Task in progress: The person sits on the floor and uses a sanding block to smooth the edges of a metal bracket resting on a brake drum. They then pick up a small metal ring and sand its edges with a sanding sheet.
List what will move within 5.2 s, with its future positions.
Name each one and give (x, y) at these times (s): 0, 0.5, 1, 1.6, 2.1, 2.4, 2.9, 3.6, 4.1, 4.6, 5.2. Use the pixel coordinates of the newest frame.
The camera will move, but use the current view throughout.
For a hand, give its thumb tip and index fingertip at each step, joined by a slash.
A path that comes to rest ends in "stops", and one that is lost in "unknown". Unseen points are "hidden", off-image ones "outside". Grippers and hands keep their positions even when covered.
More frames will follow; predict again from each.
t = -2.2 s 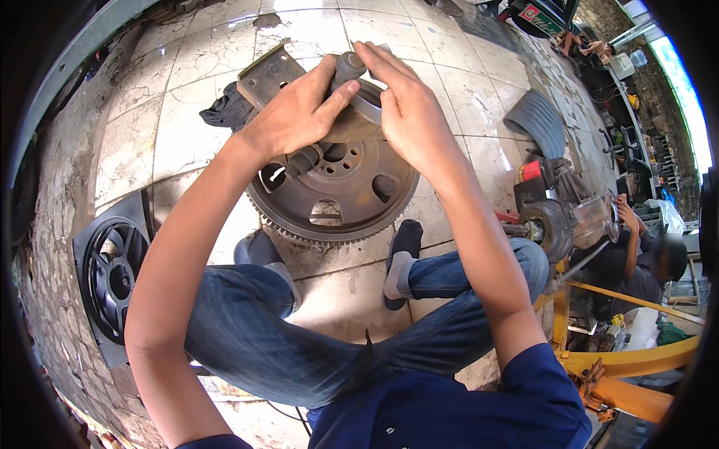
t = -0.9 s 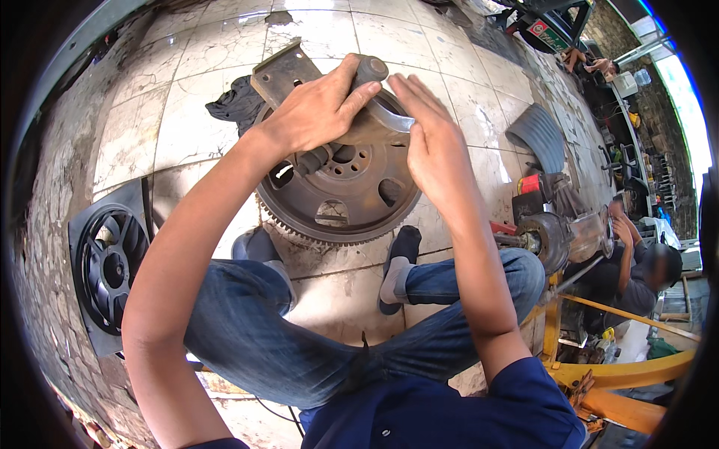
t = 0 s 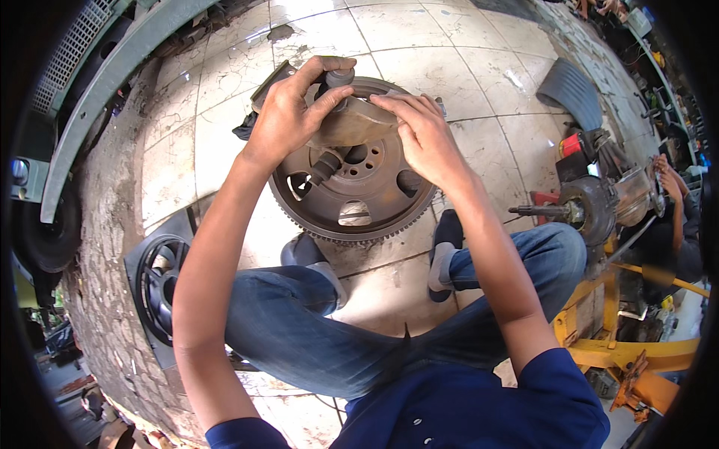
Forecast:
rusty metal bracket with pin: (353, 123) (356, 126) (345, 122) (349, 125) (338, 125) (349, 125) (337, 119) (338, 123) (367, 122) (361, 125) (346, 126)
small dark ring bushing: (339, 79) (339, 91) (330, 76) (317, 75) (314, 74) (317, 74) (321, 73) (324, 74) (334, 73) (334, 73) (326, 71)
left hand: (347, 92)/(345, 64) (380, 101)/(359, 101) (364, 76)/(352, 81) (348, 59)/(330, 74) (345, 64)/(333, 75) (348, 59)/(328, 73) (354, 75)/(351, 78) (356, 76)/(340, 79) (353, 57)/(330, 65) (361, 62)/(334, 72) (357, 57)/(335, 74)
right hand: (392, 123)/(378, 99) (358, 140)/(370, 119) (351, 133)/(361, 118) (348, 133)/(360, 113) (347, 130)/(359, 114) (348, 137)/(359, 119) (343, 132)/(357, 113) (341, 137)/(355, 117) (354, 135)/(363, 116) (358, 135)/(366, 115) (349, 134)/(360, 114)

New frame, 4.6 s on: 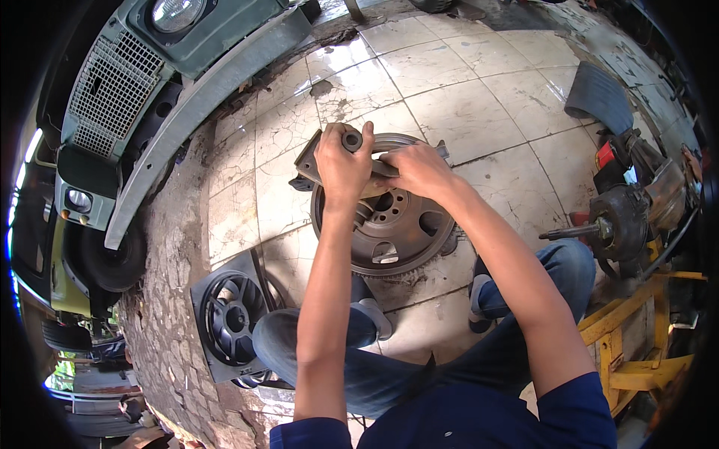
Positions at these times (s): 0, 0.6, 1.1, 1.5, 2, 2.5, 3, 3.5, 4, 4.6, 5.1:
rusty metal bracket with pin: (379, 180) (369, 182) (361, 183) (382, 194) (393, 203) (392, 202) (390, 206) (402, 199) stops
small dark ring bushing: (351, 140) (343, 140) (292, 78) (324, 208) (331, 224) (339, 239) (322, 237) (432, 218) (457, 212) hidden hidden
red and grey sandpaper sheet: hidden hidden hidden hidden hidden (417, 184) (416, 185) (452, 170) (450, 167) hidden hidden
left hand: (369, 128)/(351, 138) (364, 125)/(351, 140) (331, 60)/(317, 80) (336, 182)/(333, 185) (343, 214)/(354, 205) (360, 220)/(359, 212) (352, 223)/(342, 224) (451, 219)/(445, 209) (459, 218)/(444, 186) (451, 209)/(442, 195) (453, 208)/(447, 198)
right hand: (381, 187)/(387, 169) (374, 187)/(382, 169) (374, 191)/(382, 170) (392, 201)/(394, 182) (417, 223)/(397, 195) (438, 212)/(408, 198) (433, 211)/(410, 201) (462, 188)/(445, 170) (476, 190)/(460, 163) (455, 214)/(450, 186) (453, 207)/(452, 181)

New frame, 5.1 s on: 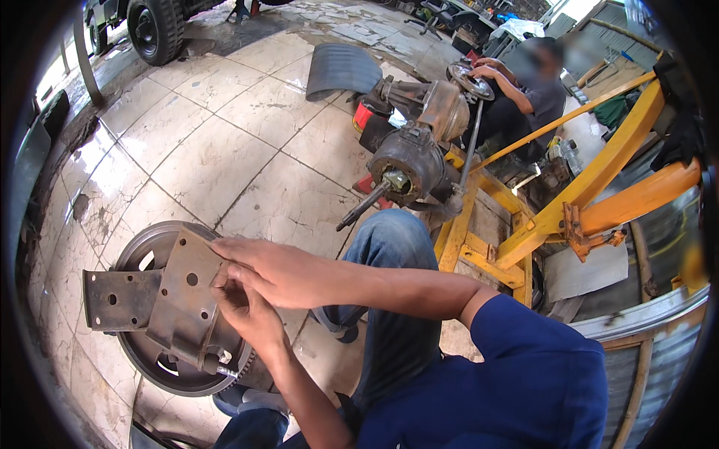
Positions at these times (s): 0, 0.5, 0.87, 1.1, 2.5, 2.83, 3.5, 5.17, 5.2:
small dark ring bushing: hidden hidden hidden hidden (239, 263) (248, 261) (223, 267) (241, 260) (241, 257)
red and grey sandpaper sheet: hidden hidden hidden hidden (215, 257) (218, 254) (241, 200) (213, 246) (212, 243)
left hand: (237, 273)/(226, 266) (239, 271)/(231, 261) (244, 272)/(234, 261) (240, 272)/(232, 263) (254, 264)/(237, 259) (259, 264)/(242, 260) (225, 283)/(208, 258) (259, 272)/(225, 257) (256, 271)/(222, 257)
right hand: (235, 276)/(217, 249) (231, 271)/(217, 249) (233, 269)/(220, 244) (240, 273)/(220, 244) (239, 259)/(223, 244) (237, 258)/(222, 248) (255, 212)/(233, 196) (249, 262)/(223, 230) (249, 263)/(223, 232)

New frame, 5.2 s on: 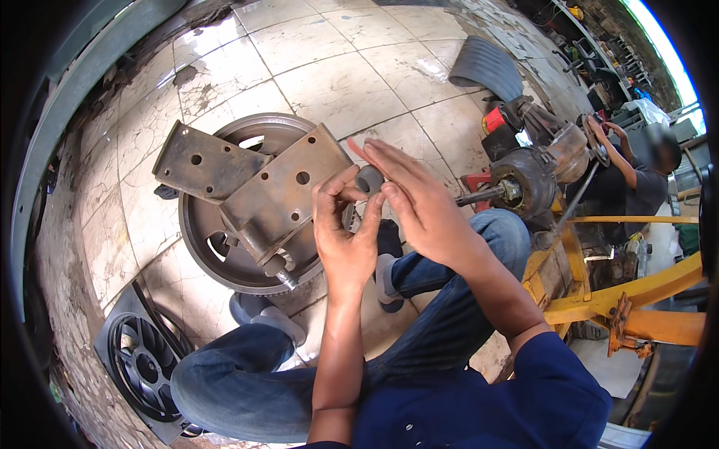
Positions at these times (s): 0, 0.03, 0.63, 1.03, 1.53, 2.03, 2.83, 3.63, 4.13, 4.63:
small dark ring bushing: (370, 180) (370, 178) (356, 181) (350, 182) hidden hidden hidden (348, 194) (344, 193) (340, 192)
red and grey sandpaper sheet: (359, 152) (359, 149) (382, 154) (376, 158) (380, 158) (388, 156) hidden (358, 163) (364, 194) (363, 168)
left hand: (381, 200)/(355, 170) (377, 197)/(352, 169) (368, 193)/(345, 173) (363, 192)/(349, 180) (374, 194)/(356, 180) (382, 195)/(367, 184) (378, 196)/(362, 183) (362, 193)/(345, 176) (361, 191)/(345, 174) (335, 188)/(335, 173)
right hand: (389, 184)/(377, 143) (387, 185)/(375, 145) (377, 193)/(365, 152) (375, 196)/(361, 157) (375, 195)/(360, 159) (378, 190)/(362, 157) (373, 189)/(358, 157) (370, 198)/(353, 165) (360, 209)/(354, 159) (366, 207)/(347, 169)

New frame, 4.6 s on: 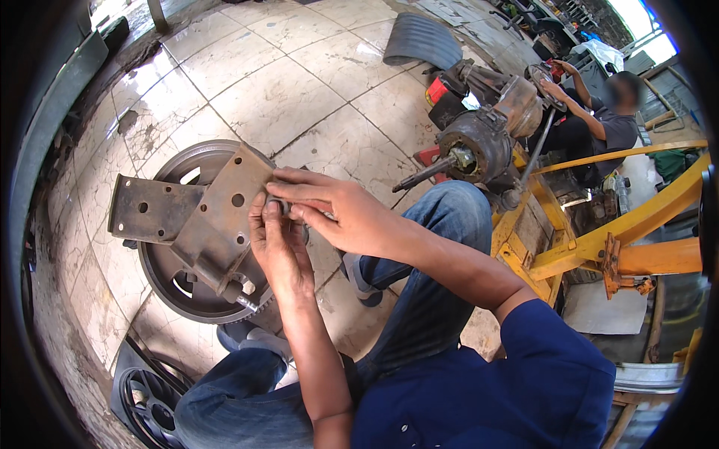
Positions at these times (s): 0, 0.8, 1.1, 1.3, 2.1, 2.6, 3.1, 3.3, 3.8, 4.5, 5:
small dark ring bushing: (276, 208) (282, 207) (291, 199) (280, 202) (294, 198) (256, 207) (266, 205) (286, 197) (321, 189) (302, 193) (313, 193)
red and grey sandpaper sheet: (288, 180) (302, 176) (309, 169) (293, 181) (310, 166) (311, 163) (301, 174) (328, 198) (308, 176) (295, 184) (297, 183)
left hand: (270, 206)/(268, 190) (283, 205)/(283, 193) (300, 201)/(288, 192) (293, 202)/(278, 193) (311, 206)/(284, 187) (251, 226)/(256, 178) (272, 218)/(259, 184) (298, 202)/(269, 183) (325, 193)/(305, 184) (318, 194)/(309, 192) (322, 197)/(309, 196)
right hand: (302, 218)/(272, 185) (294, 216)/(275, 188) (298, 205)/(281, 179) (299, 209)/(278, 183) (323, 161)/(296, 147) (327, 160)/(313, 144) (320, 181)/(295, 156) (313, 202)/(283, 174) (315, 189)/(295, 167) (310, 195)/(294, 177) (308, 191)/(292, 178)

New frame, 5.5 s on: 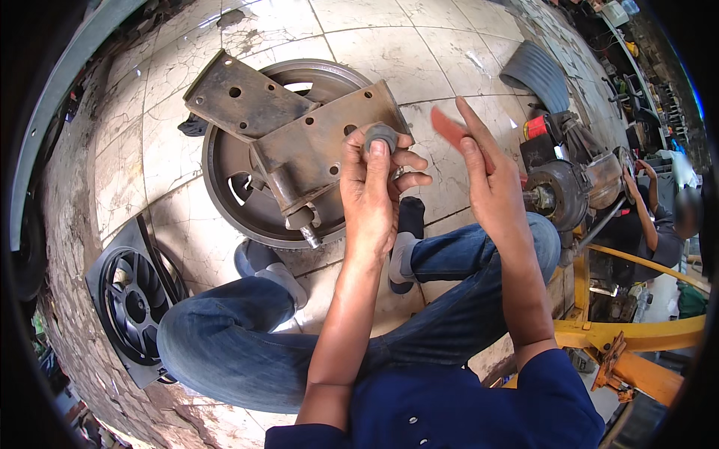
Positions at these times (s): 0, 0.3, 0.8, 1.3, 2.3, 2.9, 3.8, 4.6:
small dark ring bushing: (380, 140) (380, 149) (409, 160) (428, 168) (413, 156) (413, 156) (413, 155) (457, 140)
red and grey sandpaper sheet: (456, 135) (435, 171) (431, 200) (439, 222) (422, 125) (420, 131) (421, 140) (453, 124)
left hand: (378, 142)/(385, 130) (382, 159)/(368, 126) (413, 168)/(397, 136) (432, 178)/(426, 146) (418, 167)/(402, 144) (422, 168)/(408, 150) (422, 165)/(413, 149) (461, 149)/(456, 146)
right hand: (468, 137)/(450, 113) (446, 172)/(427, 153) (433, 190)/(429, 177) (432, 207)/(427, 190) (428, 167)/(427, 117) (434, 172)/(426, 127) (440, 167)/(423, 129) (476, 168)/(456, 122)

